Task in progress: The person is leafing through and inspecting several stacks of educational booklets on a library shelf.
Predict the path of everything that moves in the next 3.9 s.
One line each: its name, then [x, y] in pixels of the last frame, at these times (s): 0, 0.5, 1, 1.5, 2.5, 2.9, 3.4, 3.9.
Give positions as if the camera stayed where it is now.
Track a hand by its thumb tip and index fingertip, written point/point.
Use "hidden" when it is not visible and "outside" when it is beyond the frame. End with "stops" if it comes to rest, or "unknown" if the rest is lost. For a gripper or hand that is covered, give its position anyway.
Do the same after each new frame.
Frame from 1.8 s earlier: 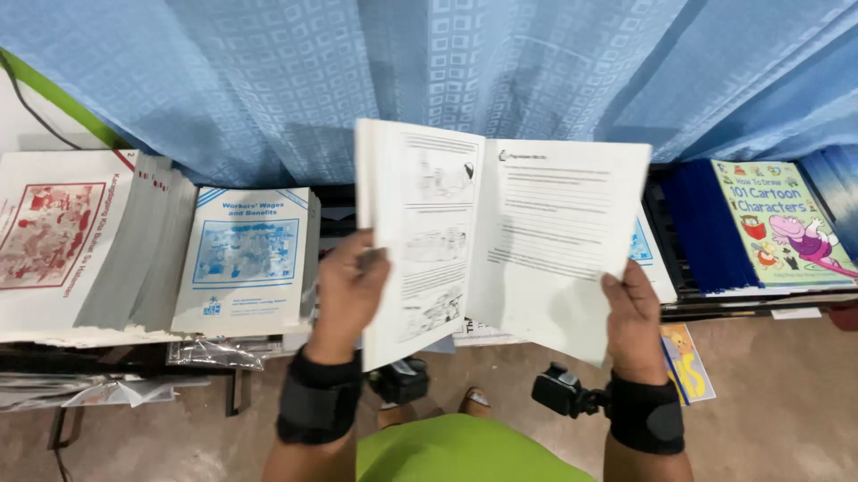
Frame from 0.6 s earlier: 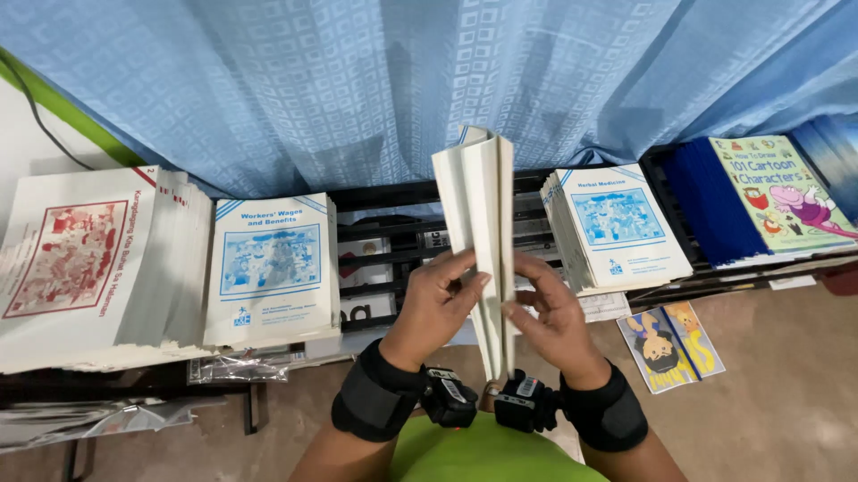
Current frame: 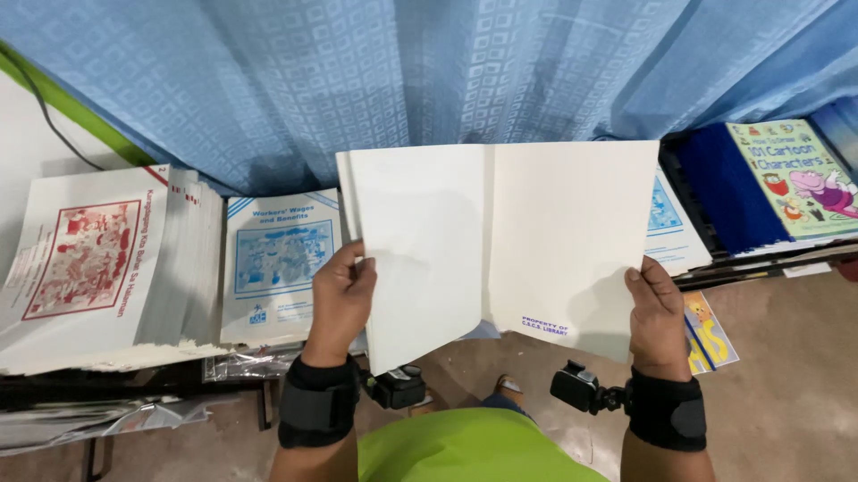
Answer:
white and blue booklet "Ipagdiwang Natin ang Pagkakaiba ng Ating Kultura": [493, 244] [471, 255] [537, 223] [659, 186] [629, 217] [641, 207] stops
left hand: [371, 263]/[377, 246] [409, 265]/[417, 246] [477, 264]/[465, 215] [604, 237]/[608, 202] [583, 240]/[567, 225] [534, 238]/[511, 224] [290, 305]/[229, 315] [295, 309]/[239, 314]
right hand: [632, 273]/[618, 259] [527, 303]/[524, 261] [579, 305]/[579, 283] [660, 272]/[687, 237] [677, 246]/[678, 239] [690, 237]/[691, 232] [468, 281]/[463, 269] [352, 289]/[352, 273]

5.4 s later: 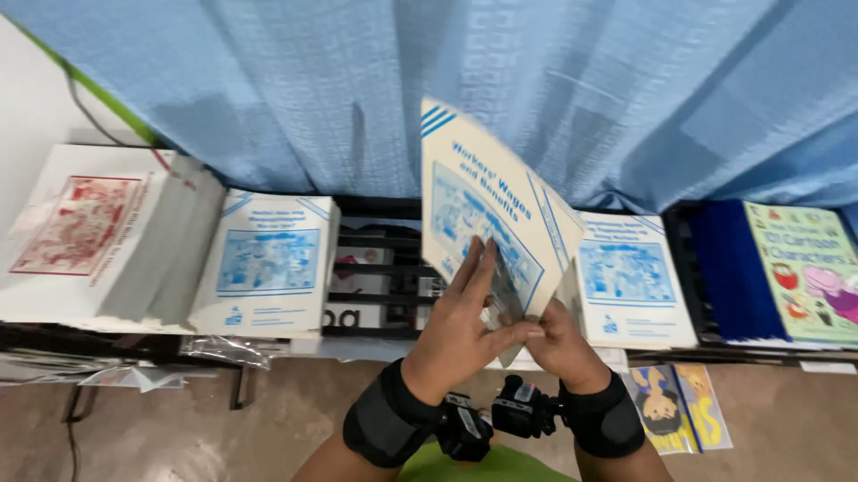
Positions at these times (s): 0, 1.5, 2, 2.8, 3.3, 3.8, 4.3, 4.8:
white and blue booklet "Workers' Wages and Benefits": [492, 234] [583, 271] [645, 266] [729, 291] [733, 302] [711, 294] [713, 291] [745, 297]
left hand: [532, 325]/[490, 243] [409, 283]/[423, 274] [506, 294]/[541, 267] [701, 325]/[695, 294] [707, 339]/[707, 300] [588, 303]/[612, 272] [577, 317]/[611, 275] [722, 338]/[715, 291]
right hand: [512, 322]/[507, 284] [687, 319]/[681, 293] [708, 315]/[702, 294] [669, 354]/[680, 289] [664, 369]/[685, 300] [756, 346]/[751, 321] [750, 341]/[750, 315] [675, 362]/[692, 301]

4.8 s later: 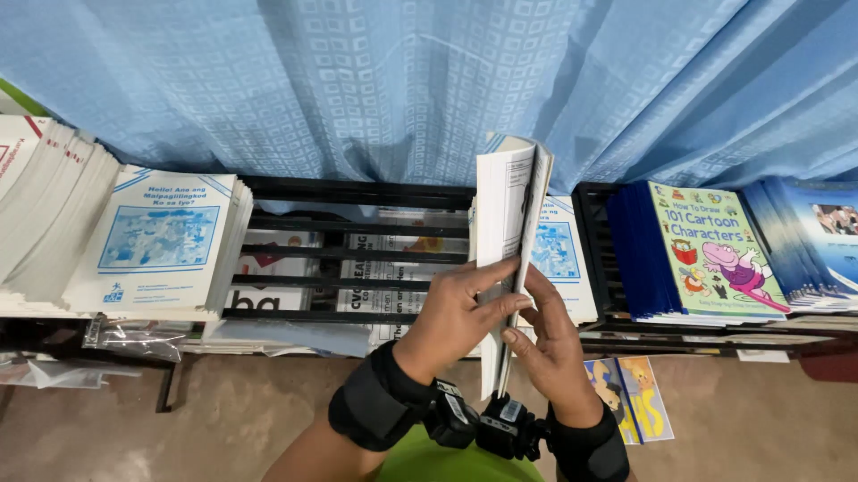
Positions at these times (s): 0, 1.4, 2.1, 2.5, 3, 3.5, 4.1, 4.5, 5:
white and blue booklet "Workers' Wages and Benefits": [509, 252] [462, 253] [505, 221] [513, 229] [527, 260] stops
left hand: [525, 300]/[523, 257] [456, 271]/[463, 240] [501, 304]/[482, 215] [475, 266]/[476, 224] [492, 270]/[483, 247] [498, 294]/[475, 267] [269, 279]/[255, 274] [162, 307]/[114, 307] [122, 303]/[128, 282]
right hand: [504, 330]/[522, 271] [511, 299]/[535, 256] [534, 304]/[535, 284] [563, 296]/[585, 271] [583, 312]/[589, 302] [577, 309]/[585, 296] [533, 299]/[538, 290] [278, 297]/[289, 285] [263, 274]/[273, 263]

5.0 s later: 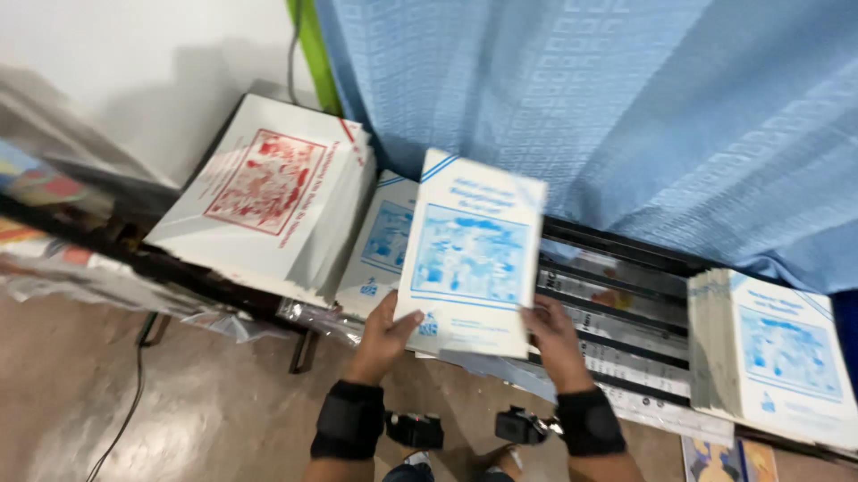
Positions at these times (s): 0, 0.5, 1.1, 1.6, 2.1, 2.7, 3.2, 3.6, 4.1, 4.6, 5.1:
white and blue booklet "Hello! Ano ang Maipaglilingkod Ko sa Iyo?": [471, 256] [651, 327] outside [811, 434] [709, 402] [703, 400] [668, 390] [655, 377] [692, 381] [725, 403] [691, 379]
left hand: [420, 313]/[423, 291] [674, 429]/[670, 342] outside/[850, 458] outside/[792, 424] [526, 388]/[568, 367] [701, 469]/[701, 404] [634, 417]/[653, 397] [511, 314]/[520, 309] [693, 463]/[705, 403] [713, 481]/[729, 421] [587, 359]/[606, 343]
right hand: [525, 311]/[525, 298] [650, 393]/[639, 377] outside/[798, 439] [779, 471]/[771, 438] [835, 472]/[842, 435] [651, 467]/[690, 406] [675, 442]/[676, 410] outside/[789, 455] [674, 454]/[689, 415] [665, 480]/[711, 429] [787, 475]/[786, 446]

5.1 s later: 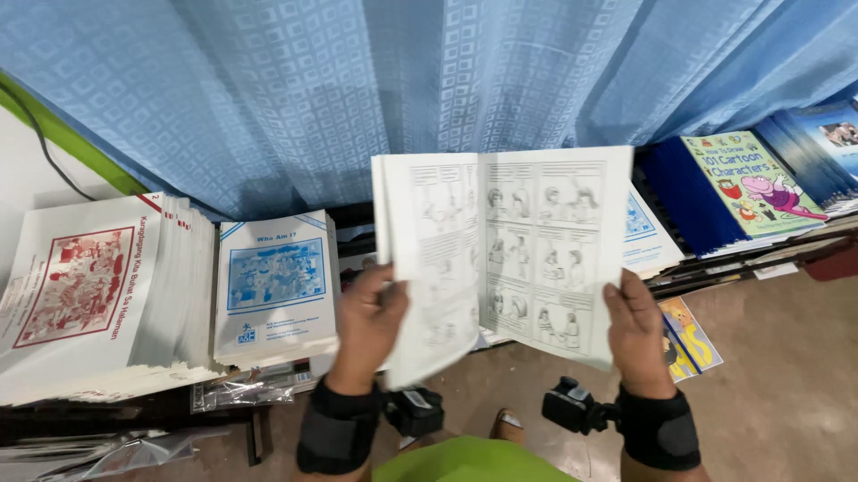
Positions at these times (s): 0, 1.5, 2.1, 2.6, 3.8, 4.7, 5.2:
white and blue booklet "Hello! Ano ang Maipaglilingkod Ko sa Iyo?": [489, 257] [515, 205] [666, 230] [640, 215] [624, 218] stops
white and blue booklet "Who Am I?": [276, 283] [276, 283] [276, 283] [276, 283] [276, 283] [302, 280] [396, 247]
left hand: [409, 285]/[414, 264] [537, 276]/[511, 224] [630, 247]/[629, 216] [597, 238]/[590, 219] [316, 313]/[277, 312] [299, 337]/[246, 355] [360, 310]/[353, 292]
right hand: [607, 290]/[599, 270] [529, 318]/[531, 279] [696, 278]/[688, 264] [669, 256]/[678, 235] [583, 266]/[581, 259] [365, 313]/[370, 307] [470, 302]/[474, 298]

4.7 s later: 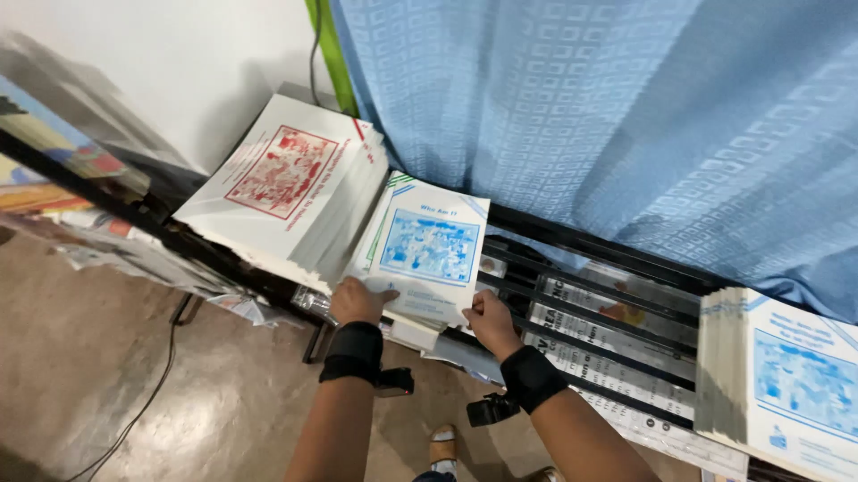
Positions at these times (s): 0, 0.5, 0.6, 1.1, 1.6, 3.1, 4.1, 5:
white and blue booklet "Who Am I?": [429, 252] [546, 285] [601, 292] [800, 376] outside [842, 410] [773, 385] [793, 400]
left hand: [398, 297]/[350, 286] [472, 317]/[473, 295] [508, 325]/[512, 300] [647, 370]/[648, 313] [831, 470]/[821, 392] outside/[823, 408] [597, 340]/[608, 318] [775, 461]/[779, 401]
right hand: [463, 311]/[470, 307] [581, 376]/[588, 375] [631, 390]/[634, 378] [792, 440]/[782, 422] [757, 478]/[803, 406] [755, 466]/[791, 414] outside [721, 469]/[755, 413]

